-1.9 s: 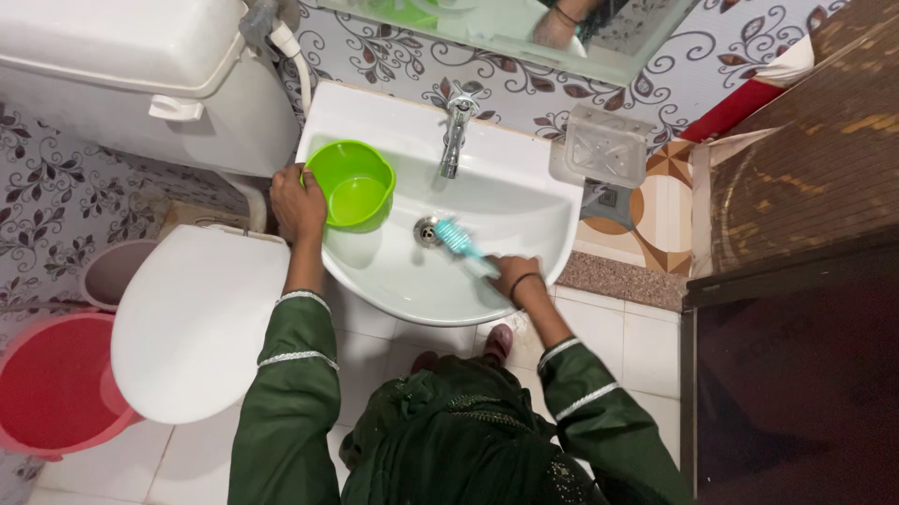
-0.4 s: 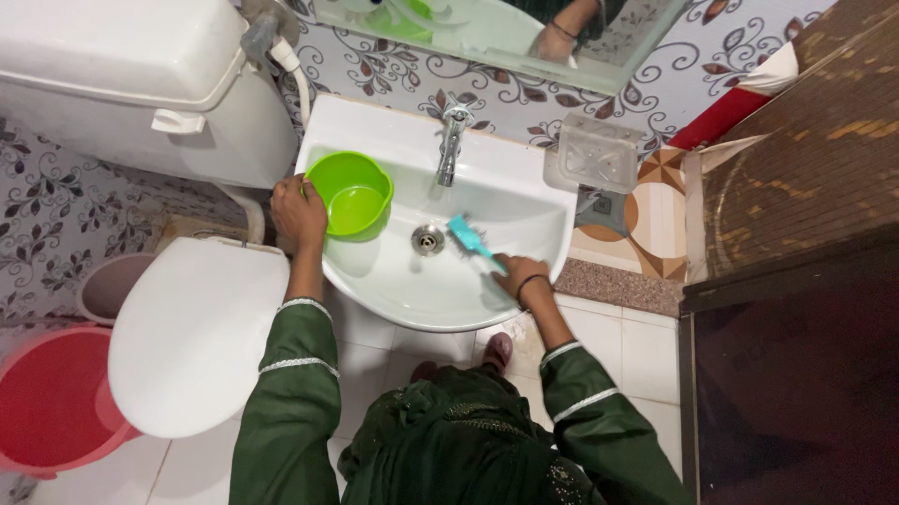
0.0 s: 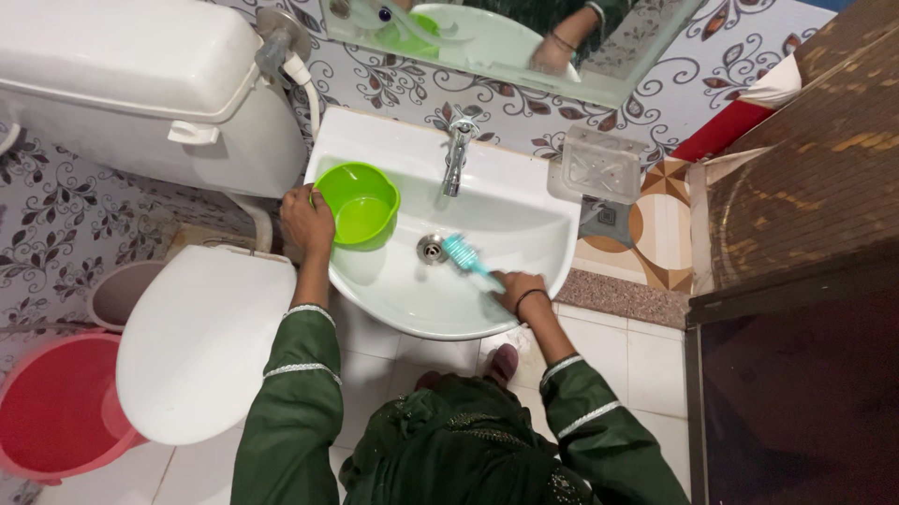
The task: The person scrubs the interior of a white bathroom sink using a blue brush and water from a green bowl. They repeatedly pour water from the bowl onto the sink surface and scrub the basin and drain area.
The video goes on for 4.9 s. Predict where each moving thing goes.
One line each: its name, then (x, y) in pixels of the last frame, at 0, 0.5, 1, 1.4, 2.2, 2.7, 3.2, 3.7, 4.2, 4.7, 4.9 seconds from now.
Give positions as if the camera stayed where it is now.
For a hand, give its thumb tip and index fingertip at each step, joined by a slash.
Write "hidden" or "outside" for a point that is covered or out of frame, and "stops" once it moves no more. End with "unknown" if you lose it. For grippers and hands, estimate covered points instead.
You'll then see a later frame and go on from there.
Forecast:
blue scrub brush: (480, 269) (483, 266) (482, 267) (440, 291) (488, 266) (499, 260) (502, 258) (500, 268) (483, 275) stops
right hand: (489, 293)/(489, 273) (490, 287)/(491, 270) (496, 289)/(493, 271) (465, 311)/(457, 293) (496, 290)/(498, 272) (509, 285)/(507, 269) (505, 283)/(506, 267) (502, 292)/(502, 275) (494, 299)/(493, 281) (491, 298)/(490, 282) (486, 295)/(487, 280)

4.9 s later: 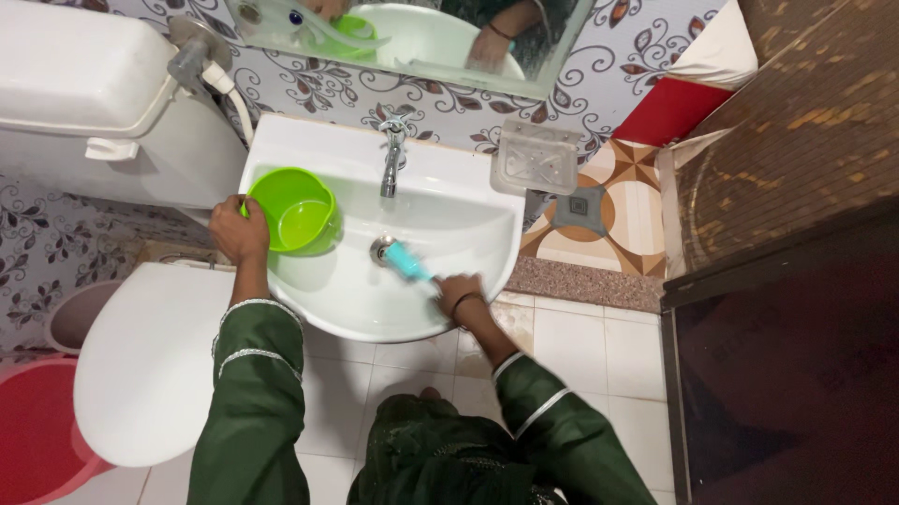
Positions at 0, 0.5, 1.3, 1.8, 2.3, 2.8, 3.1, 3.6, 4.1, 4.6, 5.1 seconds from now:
green plastic bowl: (292, 212) (294, 211) (296, 213) (297, 214) (295, 213) (295, 212) (294, 213) (298, 213) (299, 215) (292, 215) (318, 216)
blue scrub brush: (426, 276) (410, 283) (448, 266) (451, 262) (450, 264) (444, 267) (416, 290) (436, 281) (446, 273) (438, 275) (367, 222)
left hand: (249, 200)/(243, 197) (249, 198)/(244, 198) (250, 202)/(247, 201) (251, 203)/(246, 201) (256, 201)/(246, 201) (256, 202)/(247, 201) (258, 202)/(247, 200) (259, 204)/(251, 202) (261, 205)/(251, 204) (250, 207)/(240, 203) (300, 188)/(294, 186)
right hand: (431, 299)/(434, 284) (417, 312)/(422, 292) (459, 285)/(451, 273) (463, 284)/(450, 271) (465, 281)/(456, 269) (454, 288)/(447, 273) (434, 307)/(425, 292) (454, 294)/(440, 283) (466, 289)/(451, 274) (466, 301)/(456, 280) (401, 241)/(376, 225)

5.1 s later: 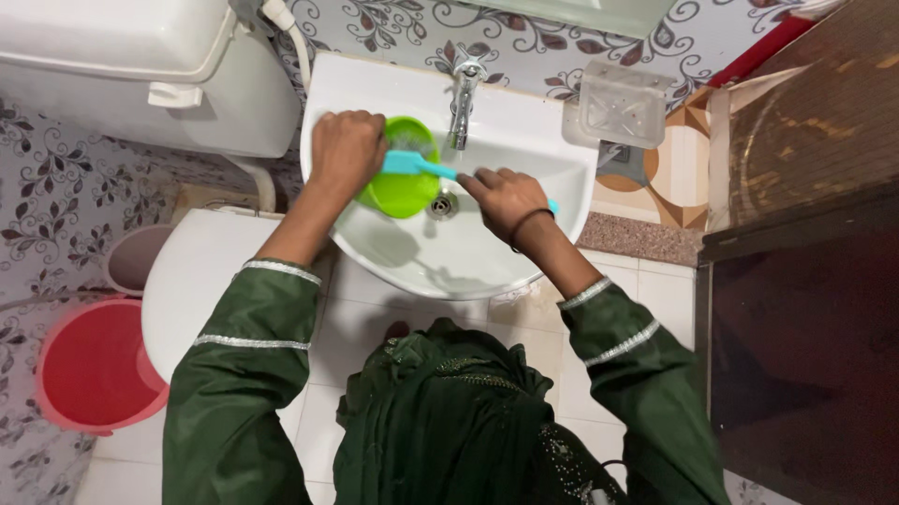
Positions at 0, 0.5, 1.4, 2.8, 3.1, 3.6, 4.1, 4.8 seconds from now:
green plastic bowl: (399, 168) (407, 177) (373, 159) (359, 148) stops
blue scrub brush: (452, 174) (435, 201) (471, 222) (491, 216) (481, 207) (503, 218) (496, 222) (503, 232)
left hand: (380, 138)/(375, 136) (385, 148)/(388, 137) (330, 149)/(325, 143) (317, 153)/(311, 138) stops
right hand: (488, 194)/(462, 178) (466, 220)/(452, 200) (479, 250)/(474, 236) (491, 239)/(484, 223) (492, 222)/(487, 206) (514, 232)/(507, 221) (504, 247)/(498, 231) (507, 256)/(501, 243)

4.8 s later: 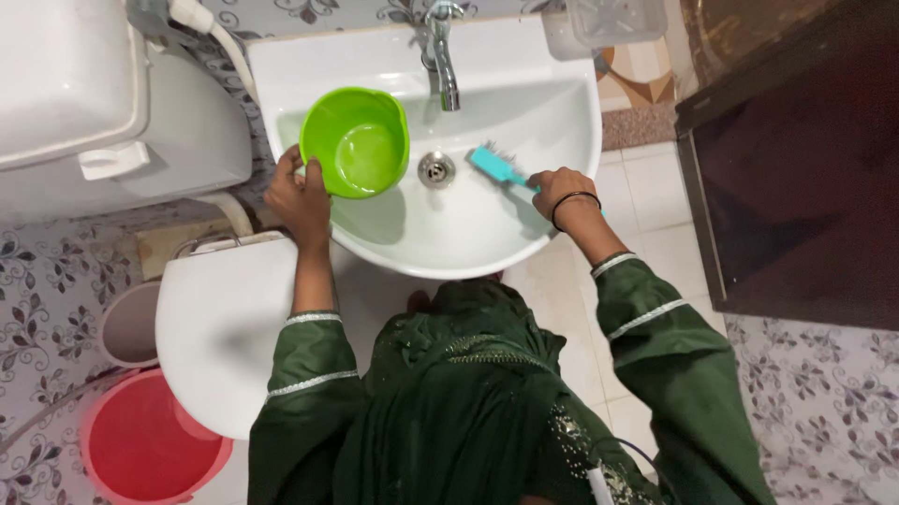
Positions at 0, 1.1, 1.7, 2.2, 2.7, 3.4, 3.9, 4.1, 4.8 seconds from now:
green plastic bowl: (354, 142) (357, 141) (356, 142) (357, 140) (356, 140) (353, 143) (353, 139) (368, 146) (422, 176)
blue scrub brush: (521, 181) (437, 216) (514, 165) (501, 181) (444, 210) (512, 165) (494, 183) (497, 210) (459, 183)
left hand: (313, 162)/(300, 147) (316, 157)/(303, 143) (314, 156)/(300, 142) (315, 156)/(302, 141) (313, 157)/(302, 142) (310, 163)/(298, 146) (311, 159)/(298, 143) (326, 161)/(314, 145) (405, 150)/(401, 135)
right hand: (533, 205)/(522, 193) (474, 225)/(457, 210) (531, 192)/(515, 176) (519, 200)/(505, 184) (469, 231)/(456, 212) (525, 195)/(511, 177) (514, 200)/(498, 184) (524, 230)/(505, 214) (481, 200)/(459, 177)

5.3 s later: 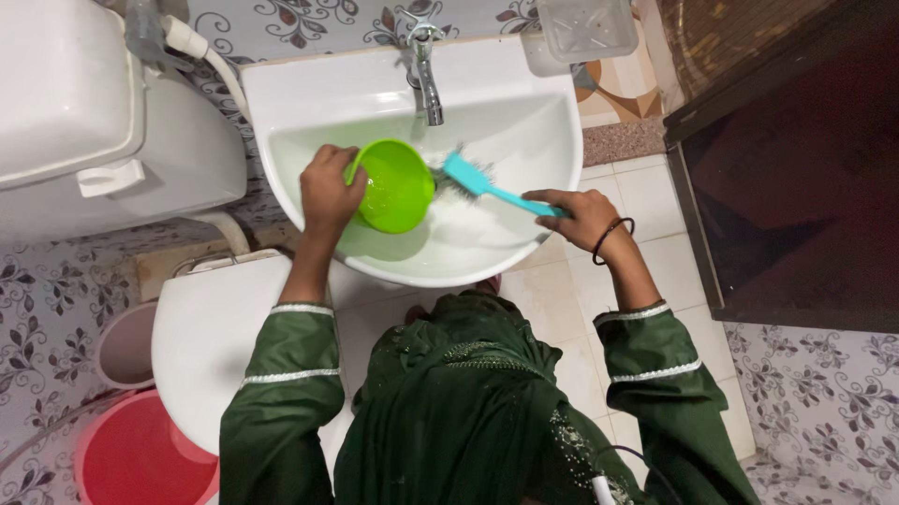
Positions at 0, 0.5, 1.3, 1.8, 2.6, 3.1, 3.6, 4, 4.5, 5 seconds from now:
green plastic bowl: (392, 185) (362, 176) (346, 164) (339, 169) (339, 169) (339, 169) (342, 168) stops
blue scrub brush: (507, 196) (514, 201) (446, 220) (406, 219) (497, 173) (499, 165) (463, 167) (416, 183) (547, 141) (539, 167)
left hand: (361, 167)/(357, 148) (316, 172)/(310, 157) (300, 176)/(289, 165) (295, 179)/(286, 171) (293, 180)/(282, 172) (293, 179)/(282, 171) (297, 179)/(286, 171) stops
right hand: (539, 224)/(530, 196) (513, 205)/(519, 211) (471, 235)/(457, 219) (434, 232)/(422, 217) (514, 184)/(499, 174) (513, 175)/(505, 170) (482, 171)/(466, 165) (422, 192)/(420, 179) (565, 145)/(563, 146) (554, 179)/(542, 170)

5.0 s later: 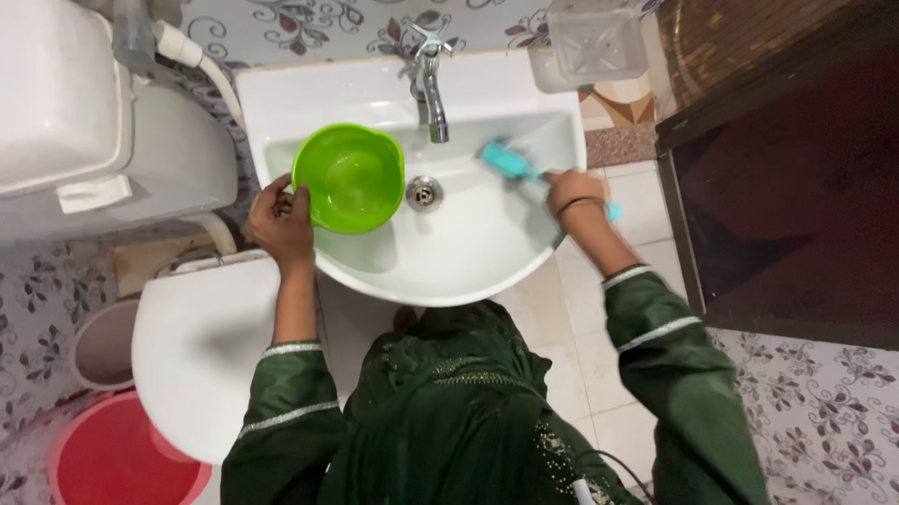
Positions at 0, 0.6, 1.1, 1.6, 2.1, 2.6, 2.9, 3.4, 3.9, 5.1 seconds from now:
blue scrub brush: (541, 177) (500, 195) (442, 230) (468, 219) (470, 207) (451, 231) (517, 183) (487, 221) (466, 251) (463, 236)
right hand: (557, 190)/(544, 179) (506, 209)/(500, 197) (460, 243)/(452, 228) (475, 234)/(468, 219) (479, 221)/(472, 206) (472, 238)/(462, 228) (527, 197)/(516, 188) (504, 231)/(492, 225) (505, 248)/(479, 239) (484, 241)/(460, 230)

